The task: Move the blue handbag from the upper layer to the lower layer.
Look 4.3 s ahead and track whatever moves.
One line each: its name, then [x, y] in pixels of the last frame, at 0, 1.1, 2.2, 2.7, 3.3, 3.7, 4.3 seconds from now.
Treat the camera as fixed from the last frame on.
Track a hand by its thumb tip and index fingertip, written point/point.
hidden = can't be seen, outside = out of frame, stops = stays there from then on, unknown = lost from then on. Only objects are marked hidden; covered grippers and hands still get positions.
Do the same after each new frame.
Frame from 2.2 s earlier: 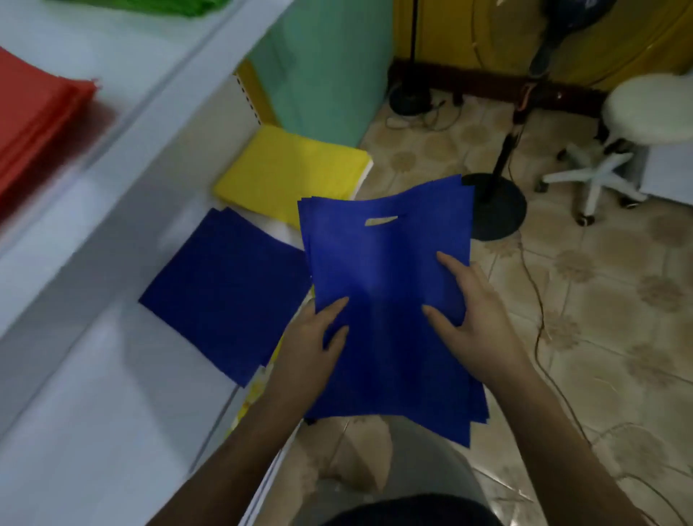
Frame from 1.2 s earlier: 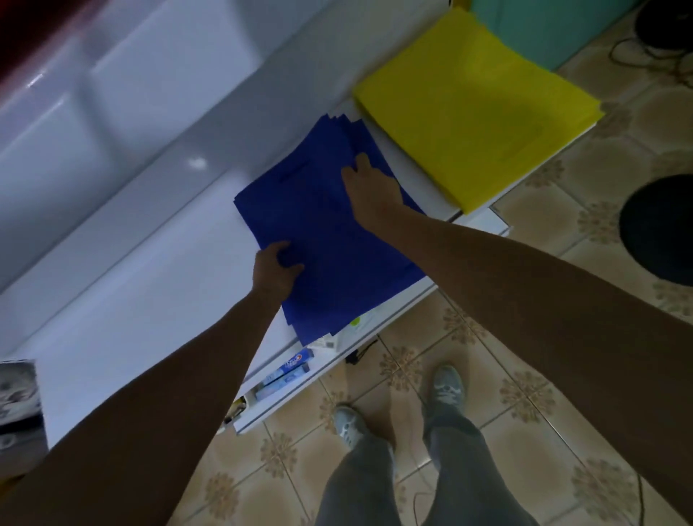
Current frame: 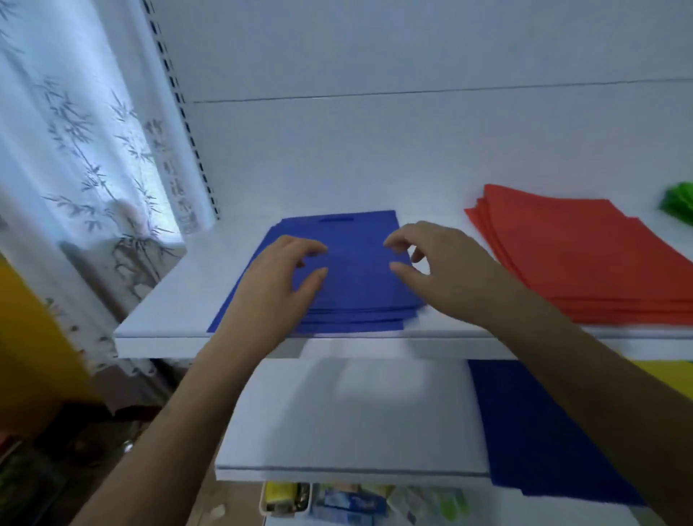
bunch of blue fabric handbags: [341, 269] [334, 269] [362, 239] [459, 325] [512, 422] outside [572, 478]
left hand: [322, 266]/[326, 245] [291, 293]/[275, 269] [294, 255]/[278, 221] [405, 298]/[413, 268] [440, 410]/[478, 367] [676, 518]/outside [531, 468]/[535, 440]
right hand: [392, 263]/[384, 242] [383, 238]/[396, 242] [415, 213]/[411, 186] [518, 291]/[538, 247] [600, 407]/[637, 353] outside [654, 498]/[662, 479]

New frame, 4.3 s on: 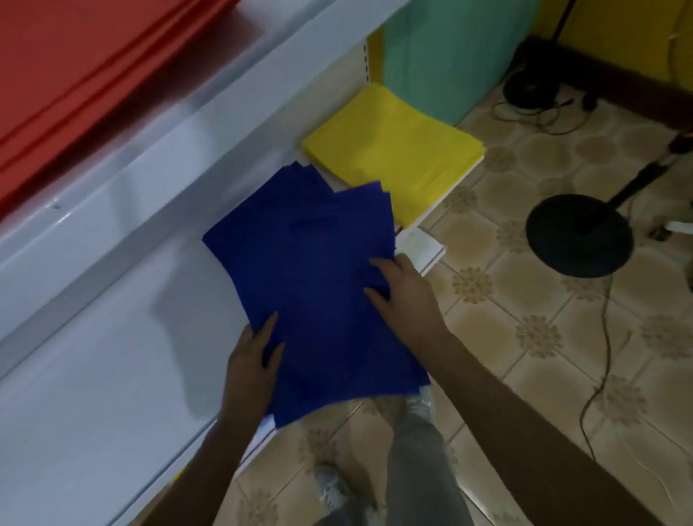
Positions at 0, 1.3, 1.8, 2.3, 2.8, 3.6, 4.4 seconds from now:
bunch of blue fabric handbags: [330, 304] [216, 359] stops

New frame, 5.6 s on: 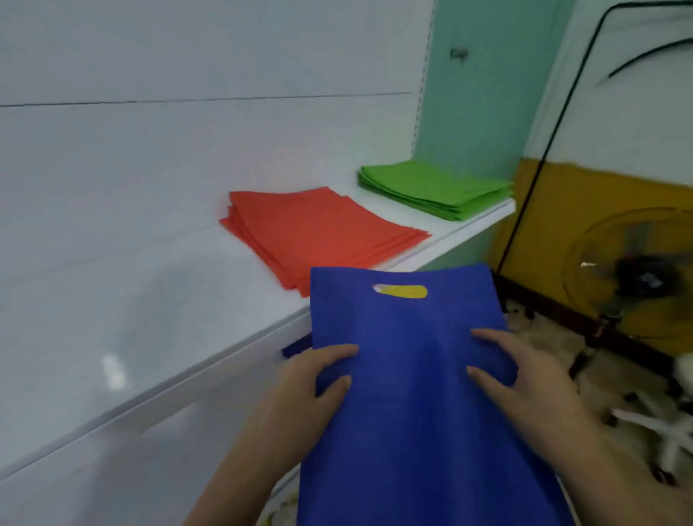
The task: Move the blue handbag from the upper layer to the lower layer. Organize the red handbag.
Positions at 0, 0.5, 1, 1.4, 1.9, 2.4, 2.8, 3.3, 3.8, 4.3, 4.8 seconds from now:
single blue fabric handbag: [417, 418] [464, 434] [389, 356] [351, 368] [351, 370] [385, 339] stops
stack of red fabric handbags: [314, 231] [314, 231] [314, 231] [314, 231] [314, 231] [314, 231] [314, 231] [314, 231] [318, 238] [318, 248] [325, 236]
left hand: [344, 370]/[358, 340] [412, 416]/[430, 400] [356, 362]/[356, 351] [319, 373]/[311, 361] [319, 377]/[301, 368] [374, 339]/[368, 322] [430, 279]/[423, 252] [345, 193]/[337, 177] [248, 193]/[250, 207] [230, 205]/[231, 210] [245, 191]/[249, 201]
right hand: [465, 372]/[464, 331] [509, 420]/[503, 397] [421, 342]/[417, 331] [372, 338]/[369, 331] [376, 343]/[375, 335] [416, 320]/[408, 309] [455, 263]/[433, 248] [392, 188]/[379, 174] [343, 180]/[335, 186] [356, 178]/[349, 186] [374, 244]/[343, 224]

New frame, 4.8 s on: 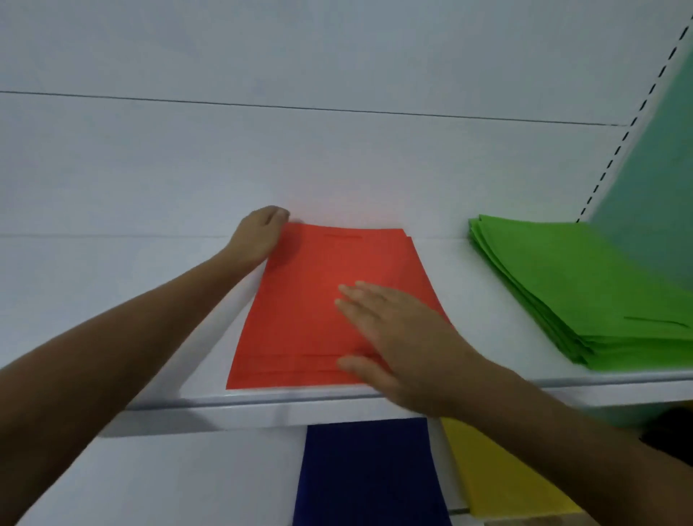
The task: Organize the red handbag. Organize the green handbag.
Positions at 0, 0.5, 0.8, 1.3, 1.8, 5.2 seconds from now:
stack of red fabric handbags: [336, 298] [349, 299] [353, 302] [352, 301] [349, 305] [471, 296]
stack of green fabric handbags: [579, 287] [579, 287] [579, 287] [579, 287] [579, 287] [611, 323]
left hand: [282, 213]/[290, 223] [355, 227]/[342, 237] [363, 227]/[350, 239] [368, 223]/[354, 232] [371, 230]/[351, 243] unknown
right hand: [340, 357]/[338, 299] [331, 376]/[333, 330] [307, 404]/[318, 329] [306, 372]/[317, 317] [320, 362]/[333, 324] outside/[652, 276]

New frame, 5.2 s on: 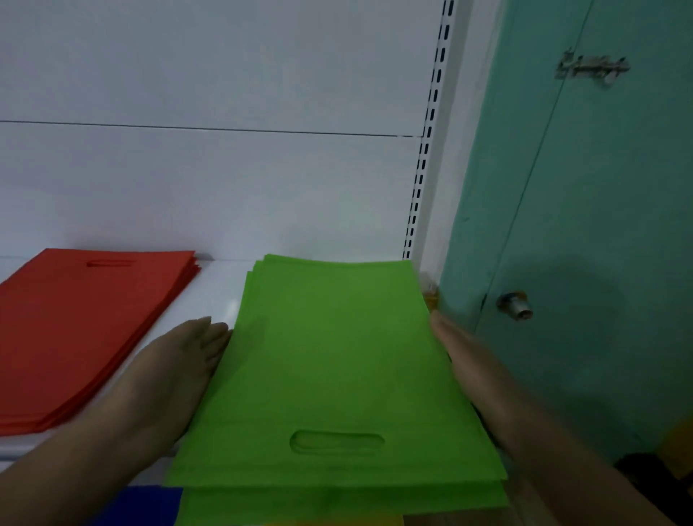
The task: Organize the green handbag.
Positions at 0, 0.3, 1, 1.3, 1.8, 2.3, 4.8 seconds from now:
stack of green fabric handbags: [338, 369] [365, 368] [337, 357] [343, 356] [327, 345] [327, 356] [325, 359]
right hand: [426, 314]/[410, 311] [389, 253]/[385, 260] [363, 253]/[381, 260] [347, 248]/[355, 256] [297, 244]/[307, 256] [291, 260]/[303, 267] [484, 333]/[433, 328]

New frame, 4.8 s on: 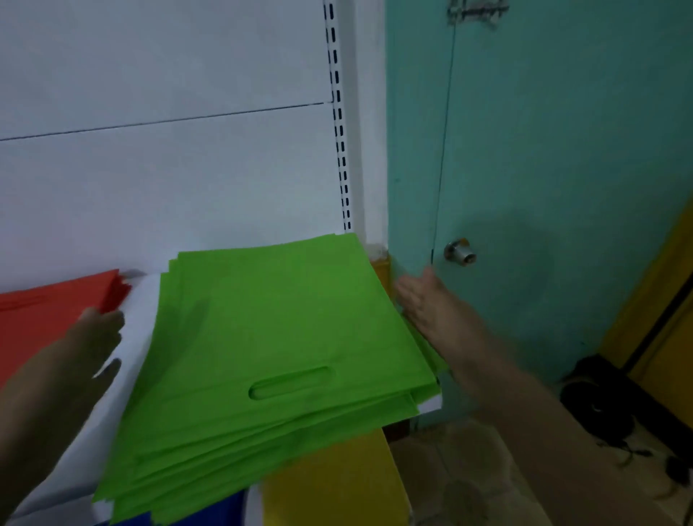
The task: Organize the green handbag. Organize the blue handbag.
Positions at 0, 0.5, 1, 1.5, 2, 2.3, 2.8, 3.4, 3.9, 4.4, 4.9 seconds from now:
stack of green fabric handbags: [276, 342] [282, 348] [285, 332] [281, 330] [272, 321] [274, 320] [274, 307] [271, 310] [277, 307] [282, 306] [267, 306]
right hand: [420, 275]/[379, 285] [398, 289]/[368, 290] [337, 226]/[334, 255] [328, 211]/[315, 236] [319, 219]/[315, 234] [342, 222]/[327, 242] [352, 218]/[338, 242] [347, 208]/[332, 236] [350, 221]/[330, 249] [353, 241]/[337, 255] [328, 358]/[315, 304]

